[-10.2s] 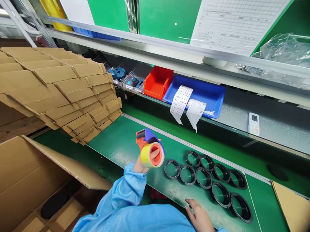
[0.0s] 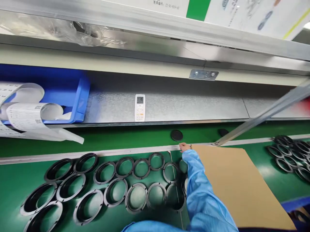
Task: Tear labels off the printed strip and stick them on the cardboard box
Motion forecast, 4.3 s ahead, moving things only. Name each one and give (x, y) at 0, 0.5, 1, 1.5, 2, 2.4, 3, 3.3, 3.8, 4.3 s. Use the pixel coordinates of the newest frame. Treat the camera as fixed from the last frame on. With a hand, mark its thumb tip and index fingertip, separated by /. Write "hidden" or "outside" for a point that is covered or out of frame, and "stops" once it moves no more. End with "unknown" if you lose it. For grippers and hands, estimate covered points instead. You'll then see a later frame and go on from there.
round black disc: (177, 135) (177, 135) (84, 201) outside outside outside outside (85, 229) (91, 217) (84, 219)
black plastic ring: (44, 218) (44, 218) (44, 218) (44, 218) (44, 218) (44, 218) (44, 218) (44, 218) outside outside
right hand: (179, 144)/(180, 143) (167, 132)/(165, 134) unknown

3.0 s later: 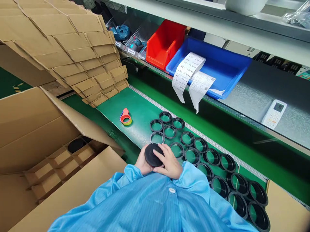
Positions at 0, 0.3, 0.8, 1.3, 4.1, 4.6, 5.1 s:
round black disc: (154, 155) (157, 152) (156, 149) (154, 147) hidden hidden hidden
black plastic ring: (157, 138) (157, 138) (151, 146) (147, 145) hidden hidden hidden
left hand: (151, 144)/(159, 148) (153, 141)/(157, 145) (148, 144)/(147, 144) (134, 155)/(135, 156) unknown
right hand: (152, 172)/(153, 150) (153, 161)/(156, 139) (149, 151)/(152, 136) (145, 147)/(148, 135) (131, 147)/(134, 131) (129, 149)/(131, 140) (165, 169)/(164, 166)

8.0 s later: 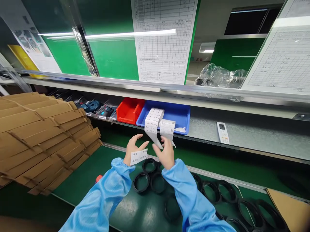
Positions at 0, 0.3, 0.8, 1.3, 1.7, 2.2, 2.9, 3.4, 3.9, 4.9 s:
label strip with fine print: (168, 130) (166, 130) (166, 130) (166, 129) (167, 129) (173, 134) stops
white label with large print: (139, 157) (144, 152) (154, 139) (155, 140) (157, 141) (155, 177) hidden hidden hidden hidden
left hand: (147, 142)/(143, 136) (153, 138)/(150, 133) (154, 133)/(165, 125) (154, 134)/(166, 127) (158, 134)/(167, 128) (160, 160)/(160, 150) unknown
right hand: (156, 144)/(162, 137) (170, 131)/(174, 126) (172, 132)/(170, 130) (172, 132)/(171, 130) (171, 137)/(170, 137) unknown

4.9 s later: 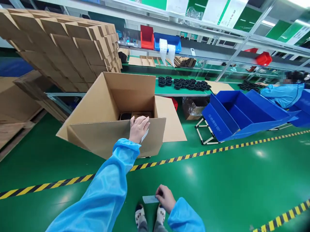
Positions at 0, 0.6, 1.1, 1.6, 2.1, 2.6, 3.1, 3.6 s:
white label with large print: (145, 135) (143, 130) (139, 165) (145, 162) (148, 158) (149, 155) (146, 158) (148, 163)
white label with QR code: (151, 199) (156, 175) (154, 151) (155, 150) (154, 147) stops
large open cardboard box: (124, 116) (122, 120) (126, 142) (126, 151) stops
left hand: (148, 122)/(149, 118) (147, 119)/(147, 114) (145, 151)/(144, 148) (151, 154)/(150, 153) (149, 149)/(149, 150) (149, 147)/(149, 148) (146, 150)/(144, 150) (149, 154)/(148, 153)
right hand: (158, 197)/(156, 196) (162, 174)/(162, 173) (161, 151)/(161, 150) (160, 152)/(161, 147) (160, 147)/(163, 144) (159, 147)/(163, 144) (157, 152)/(156, 149) (153, 162)/(154, 160)

